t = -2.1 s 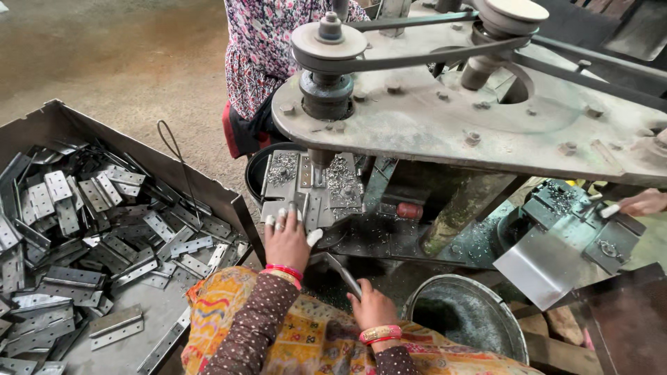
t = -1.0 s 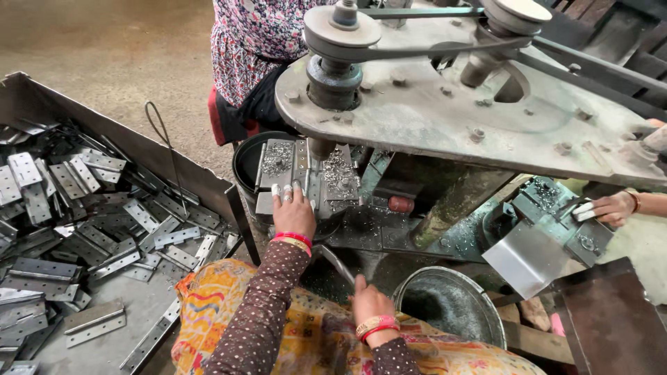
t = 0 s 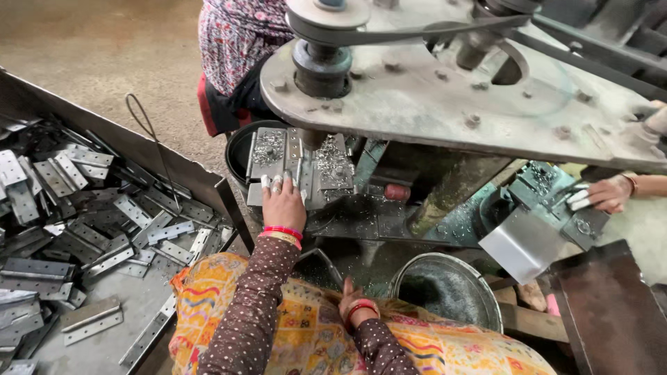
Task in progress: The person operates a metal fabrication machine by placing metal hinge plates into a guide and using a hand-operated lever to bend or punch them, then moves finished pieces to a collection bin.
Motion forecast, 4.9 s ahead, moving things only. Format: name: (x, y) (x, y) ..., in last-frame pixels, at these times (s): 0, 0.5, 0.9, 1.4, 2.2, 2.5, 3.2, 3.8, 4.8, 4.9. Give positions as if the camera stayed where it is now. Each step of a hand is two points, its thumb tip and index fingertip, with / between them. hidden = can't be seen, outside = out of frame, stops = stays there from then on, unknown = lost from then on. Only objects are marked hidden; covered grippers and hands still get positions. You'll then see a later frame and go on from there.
steel hinge plate: (297, 174) (298, 173) (299, 170) (297, 156) (295, 155) (303, 204) (281, 189) (296, 190) (297, 182) (296, 175)
left hand: (298, 201)/(293, 193) (300, 197)/(296, 193) (299, 199)/(295, 194) (296, 191)/(296, 190) (294, 185)/(295, 184) (302, 225)/(301, 213) (286, 210)/(282, 191) (296, 210)/(293, 201) (294, 204)/(293, 199) (295, 203)/(293, 198)
right hand: (345, 303)/(354, 290) (346, 299)/(354, 286) (344, 297)/(354, 294) (342, 307)/(352, 288) (345, 295)/(354, 292) (340, 277)/(352, 267) (342, 274)/(353, 269) (343, 287)/(354, 280) (345, 312)/(350, 285) (346, 303)/(351, 286)

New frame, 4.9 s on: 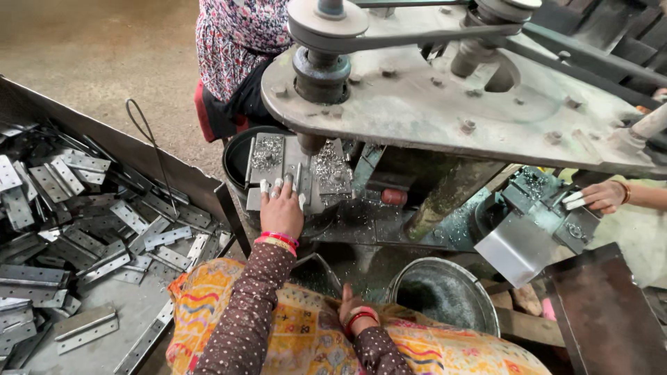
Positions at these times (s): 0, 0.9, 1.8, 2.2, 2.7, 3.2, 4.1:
bent metal hand lever: (326, 267) (328, 265) (326, 272) (342, 255) (323, 250) (324, 251) (334, 259)
steel hinge plate: (296, 177) (301, 170) (290, 161) (299, 156) stops
brownish steel hinge plate: (85, 329) (85, 329) (85, 329) (85, 329) (78, 333) (113, 275) (310, 202)
left hand: (295, 204)/(293, 199) (298, 195)/(299, 189) (295, 190)/(296, 190) (237, 222)/(228, 208) (75, 325)/(87, 306) (100, 299)/(102, 268) (305, 222)/(296, 210)
right hand: (346, 304)/(350, 287) (344, 305)/(358, 291) (341, 305)/(357, 286) (349, 277)/(362, 266) (341, 274)/(355, 267) (341, 276)/(353, 270) (343, 278)/(354, 273)

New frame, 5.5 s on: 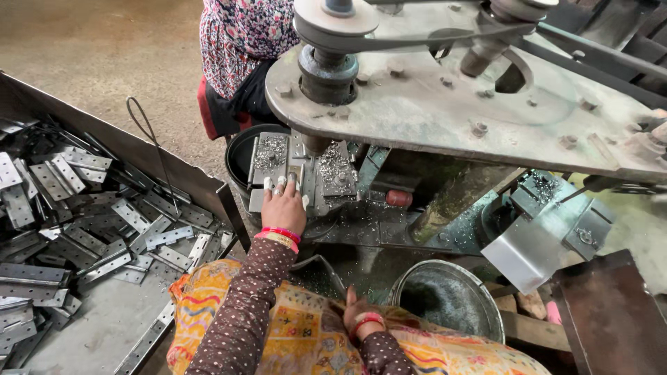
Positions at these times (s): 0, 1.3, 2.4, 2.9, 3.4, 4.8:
brownish steel hinge plate: (299, 177) (301, 162) (301, 165) (302, 208) (283, 200) (303, 176)
left hand: (298, 200)/(296, 198) (299, 191)/(299, 188) (301, 202)/(301, 202) (303, 216)/(302, 209) (291, 224)/(275, 201) (302, 201)/(301, 197)
right hand: (352, 307)/(353, 289) (348, 314)/(358, 300) (347, 290)/(361, 280) (341, 286)/(354, 278) (342, 285)/(356, 278) (349, 313)/(355, 298)

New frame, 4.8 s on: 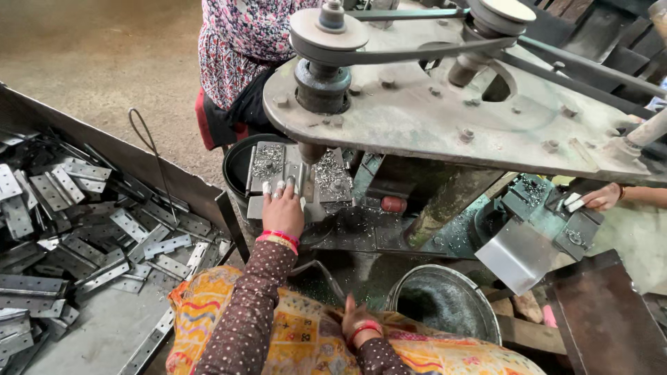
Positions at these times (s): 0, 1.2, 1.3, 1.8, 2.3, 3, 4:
bent metal hand lever: (326, 274) (327, 269) (327, 268) (332, 250) (330, 250) (329, 252) (328, 259)
brownish steel hinge plate: (298, 179) (297, 160) stops
steel hinge plate: (102, 275) (102, 275) (102, 275) (102, 275) (80, 264) (132, 273) (219, 197)
steel hinge plate: hidden hidden hidden hidden hidden (116, 289) (137, 311)
left hand: (298, 203)/(296, 200) (299, 191)/(299, 187) (300, 189)/(299, 187) (165, 246)/(157, 241) (116, 249)/(72, 244) (145, 282)/(115, 275) (202, 198)/(191, 192)
right hand: (347, 314)/(353, 300) (347, 307)/(357, 297) (345, 306)/(354, 297) (348, 275)/(358, 263) (347, 276)/(359, 265) (346, 278)/(357, 268) (344, 285)/(353, 277)

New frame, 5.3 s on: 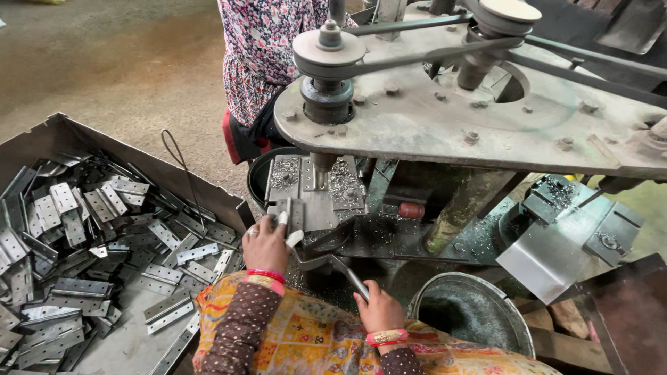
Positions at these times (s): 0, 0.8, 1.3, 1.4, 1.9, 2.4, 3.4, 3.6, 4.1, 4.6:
steel hinge plate: (289, 216) (313, 205) (311, 198) (312, 197) (312, 189) (310, 180) (319, 213) (326, 227) (313, 205) (315, 203)
left hand: (286, 249)/(282, 227) (311, 218)/(309, 209) (309, 219)/(306, 215) (311, 218)/(309, 214) (309, 213)/(308, 212) (308, 207)/(309, 206) (316, 239)/(315, 223) (317, 243)/(318, 231) (314, 226)/(309, 207) (314, 218)/(311, 212)
right hand: (356, 293)/(366, 286) (360, 303)/(369, 293) (360, 320)/(372, 310) (363, 316)/(375, 302) (364, 310)/(372, 305) (366, 322)/(369, 302) (361, 301)/(373, 293) (367, 302)/(374, 289) (363, 300)/(375, 294) (360, 302)/(372, 293)

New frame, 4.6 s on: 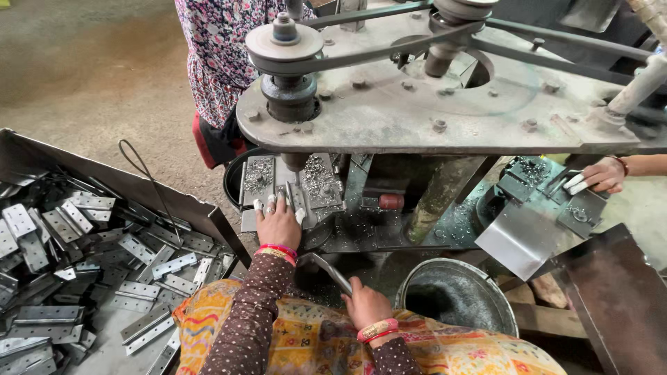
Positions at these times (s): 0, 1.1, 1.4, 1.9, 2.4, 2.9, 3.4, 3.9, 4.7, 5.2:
steel hinge plate: (292, 201) (286, 187) (288, 186) (288, 180) (287, 175) (287, 169) stops
steel hinge plate: (148, 331) (148, 331) (148, 331) (148, 331) (148, 331) (148, 331) (159, 318) (219, 216) (291, 201) (291, 189)
left hand: (291, 217)/(288, 211) (286, 211)/(287, 203) (286, 208)/(287, 205) (285, 209)/(286, 206) (287, 206)/(287, 201) (162, 302)/(151, 285) (149, 331)/(144, 310) (198, 230)/(193, 211) (289, 218)/(286, 211) (287, 219)/(285, 212)
right hand: (344, 296)/(355, 286) (352, 315)/(355, 293) (349, 312)/(359, 293) (351, 309)/(355, 292) (347, 310)/(360, 303) (341, 287)/(351, 275) (345, 285)/(354, 274) (341, 289)/(352, 278) (341, 294)/(351, 282) (352, 305)/(359, 294)

